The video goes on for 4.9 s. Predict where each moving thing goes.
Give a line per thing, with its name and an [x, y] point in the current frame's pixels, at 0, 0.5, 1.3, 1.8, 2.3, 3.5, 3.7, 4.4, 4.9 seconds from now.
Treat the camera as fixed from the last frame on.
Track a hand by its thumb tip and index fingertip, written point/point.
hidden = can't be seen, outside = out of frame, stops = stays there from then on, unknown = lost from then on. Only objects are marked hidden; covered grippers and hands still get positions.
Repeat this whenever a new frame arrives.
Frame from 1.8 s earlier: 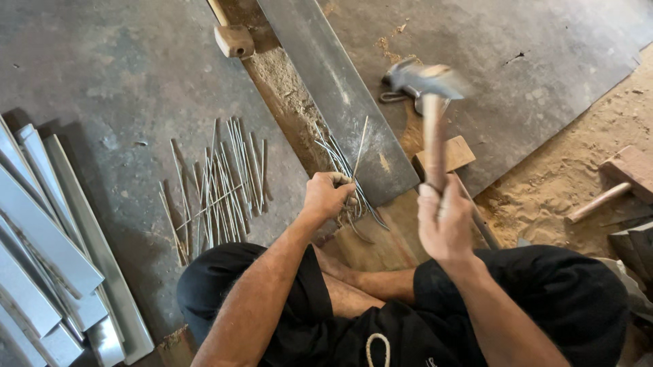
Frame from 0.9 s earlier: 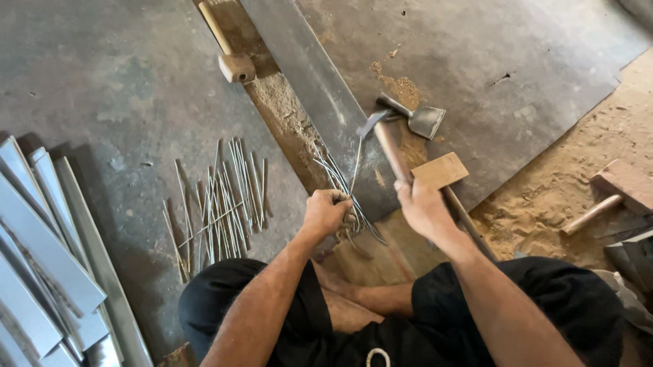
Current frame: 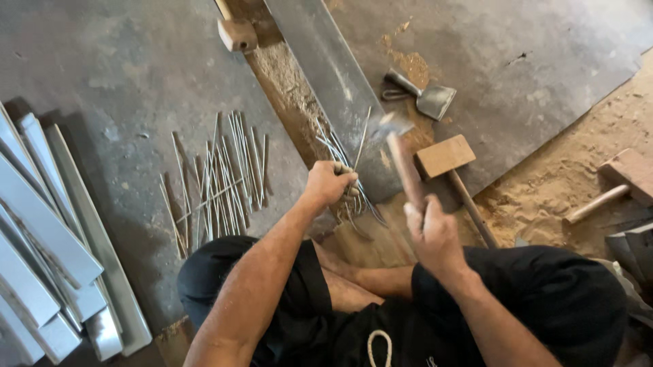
steel hammer with wooden handle: [405, 168] [395, 172] [398, 146] [415, 123] [395, 133] [391, 179] [389, 179] [404, 171] [410, 181]
thin metal rod: [362, 141] [362, 139] [361, 146] [361, 145] [362, 148] [364, 138] [365, 138] [306, 149] [267, 157]
left hand: [355, 175]/[354, 178] [354, 173]/[352, 177] [357, 181]/[355, 182] [358, 183]/[358, 186] [356, 184]/[354, 183] [354, 179]/[352, 179] [353, 187]/[348, 185] [325, 166]/[324, 166] [328, 199]/[324, 200]
right hand: [409, 204]/[420, 207] [405, 206]/[420, 210] [406, 180]/[419, 184] [415, 164]/[424, 174] [405, 165]/[418, 171] [402, 216]/[417, 221] [402, 212]/[416, 216] [411, 207]/[417, 210] [411, 207]/[411, 216]

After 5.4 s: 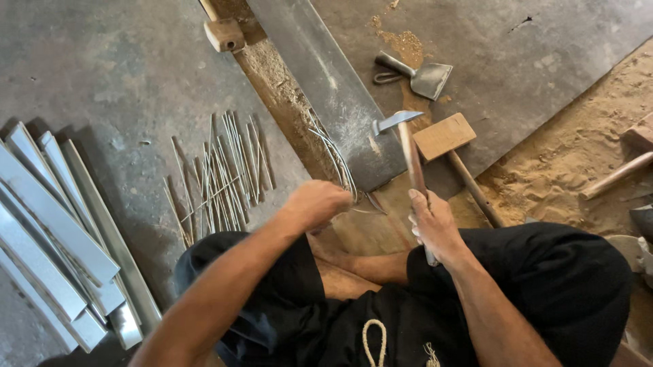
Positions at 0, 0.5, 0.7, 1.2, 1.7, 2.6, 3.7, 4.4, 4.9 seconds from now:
steel hammer with wooden handle: [412, 163] [428, 136] [434, 136] [446, 129] [436, 131] [399, 154] [404, 153] [399, 152] [418, 136]
thin metal rod: [358, 210] [348, 145] [359, 143] [354, 134] [356, 142] [355, 142] [354, 143] [353, 142] [358, 140]
left hand: [333, 211]/[336, 209] [342, 158]/[337, 159] [342, 158]/[341, 156] [338, 151]/[337, 150] [343, 155]/[343, 154] [340, 155]/[339, 155] [329, 161]/[326, 165] [341, 158]/[340, 161] [340, 162]/[332, 165]
right hand: [412, 192]/[411, 208] [431, 185]/[440, 187] [432, 188]/[443, 190] [447, 188]/[451, 187] [430, 182]/[438, 186] [415, 192]/[430, 194] [416, 189]/[432, 193] [413, 193]/[431, 197] [425, 175]/[438, 174]

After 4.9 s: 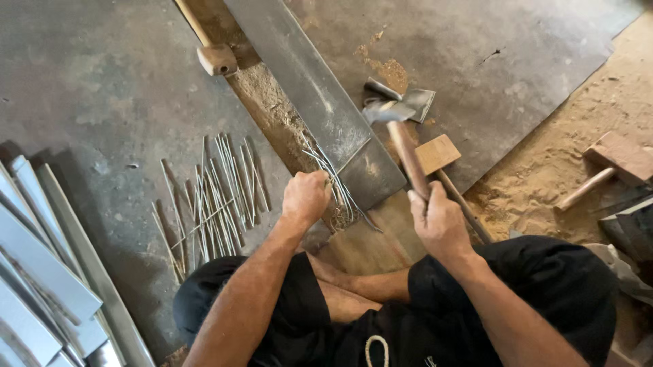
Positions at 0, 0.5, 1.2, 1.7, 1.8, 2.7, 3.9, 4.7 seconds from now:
steel hammer with wooden handle: [407, 156] [398, 154] [405, 152] [385, 181] [386, 182] [391, 161] [397, 133] [385, 161]
right hand: [415, 192]/[427, 191] [411, 193]/[425, 197] [412, 189]/[426, 193] [400, 216]/[417, 216] [402, 214]/[419, 212] [403, 197]/[418, 202] [404, 167]/[415, 171] [397, 196]/[414, 198]

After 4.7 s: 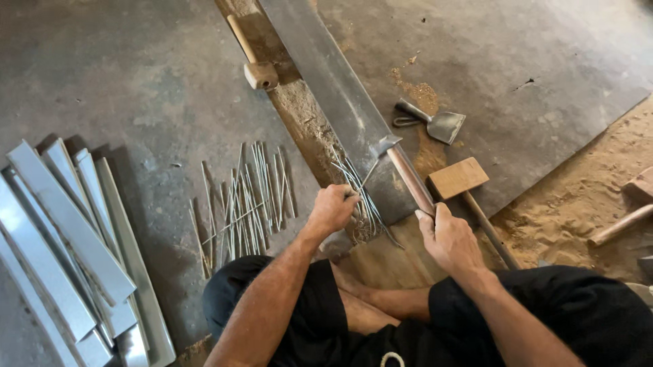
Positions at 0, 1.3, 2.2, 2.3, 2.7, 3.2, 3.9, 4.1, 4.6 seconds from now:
steel hammer with wooden handle: [410, 179] [429, 196] [422, 181] [411, 180] [415, 153] [427, 198] [421, 200] [420, 199] [448, 162]
thin metal rod: hidden hidden hidden hidden hidden hidden hidden [325, 183] [364, 190]
left hand: [358, 198]/[358, 203] [369, 218]/[365, 220] [371, 215]/[364, 214] [373, 214]/[366, 213] [372, 214]/[365, 216] [273, 210]/[267, 208] [346, 197]/[340, 201] [332, 190]/[336, 194] [337, 219]/[334, 219]
right hand: [420, 215]/[437, 219] [433, 235]/[440, 239] [428, 210]/[440, 208] [426, 219]/[443, 221] [425, 194]/[440, 201] [427, 223]/[430, 238] [423, 229]/[427, 233] [421, 230]/[424, 241] [452, 208]/[461, 207]

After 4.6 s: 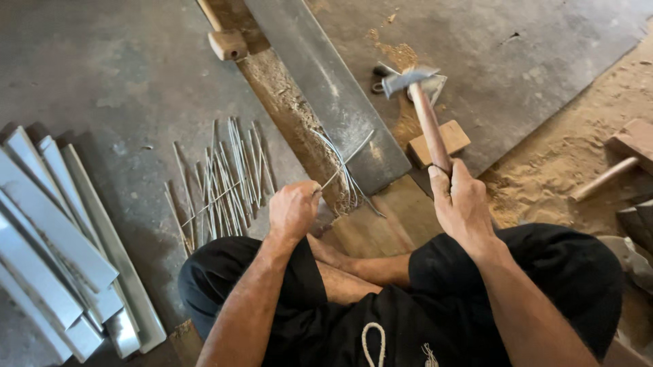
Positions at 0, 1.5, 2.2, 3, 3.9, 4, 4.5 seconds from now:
steel hammer with wooden handle: [428, 126] [411, 147] [389, 170] [404, 144] [399, 150] [388, 166] [389, 147]
thin metal rod: [346, 161] [356, 147] [366, 139] [349, 154] [347, 150] [347, 148] [367, 189]
left hand: [320, 193]/[317, 193] [320, 182]/[322, 186] [330, 175]/[333, 173] [317, 193]/[317, 195] [325, 183]/[328, 185] [326, 181]/[330, 184] [340, 188]/[351, 182]
right hand: [434, 174]/[443, 173] [418, 183]/[432, 181] [409, 206]/[427, 204] [416, 179]/[433, 184] [410, 185]/[426, 186] [404, 193]/[422, 194] [390, 194]/[407, 186]

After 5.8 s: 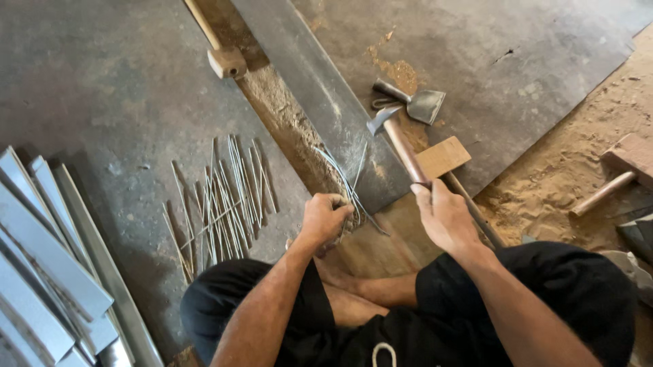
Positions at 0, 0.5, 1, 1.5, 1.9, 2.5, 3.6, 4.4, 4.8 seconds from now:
steel hammer with wooden handle: [404, 153] [415, 159] [401, 179] [394, 193] [393, 186] [393, 163] [399, 191] [394, 190] [406, 178]
thin metal rod: [359, 172] [359, 169] [358, 160] [362, 162] [362, 152] [359, 159] hidden hidden hidden
thin metal rod: hidden hidden hidden hidden hidden hidden hidden [309, 176] [315, 154]
left hand: [351, 206]/[350, 205] [351, 203]/[350, 203] [352, 194]/[351, 196] [353, 209]/[351, 211] [357, 196]/[356, 200] [357, 198]/[358, 206] [310, 200]/[308, 203] [329, 208]/[326, 205] [301, 187]/[302, 184]
right hand: [418, 193]/[428, 197] [422, 196]/[431, 192] [414, 221]/[428, 225] [409, 227]/[425, 230] [405, 225]/[419, 225] [405, 197]/[419, 202] [406, 215]/[405, 233] [400, 214]/[400, 233] [408, 207]/[409, 223]

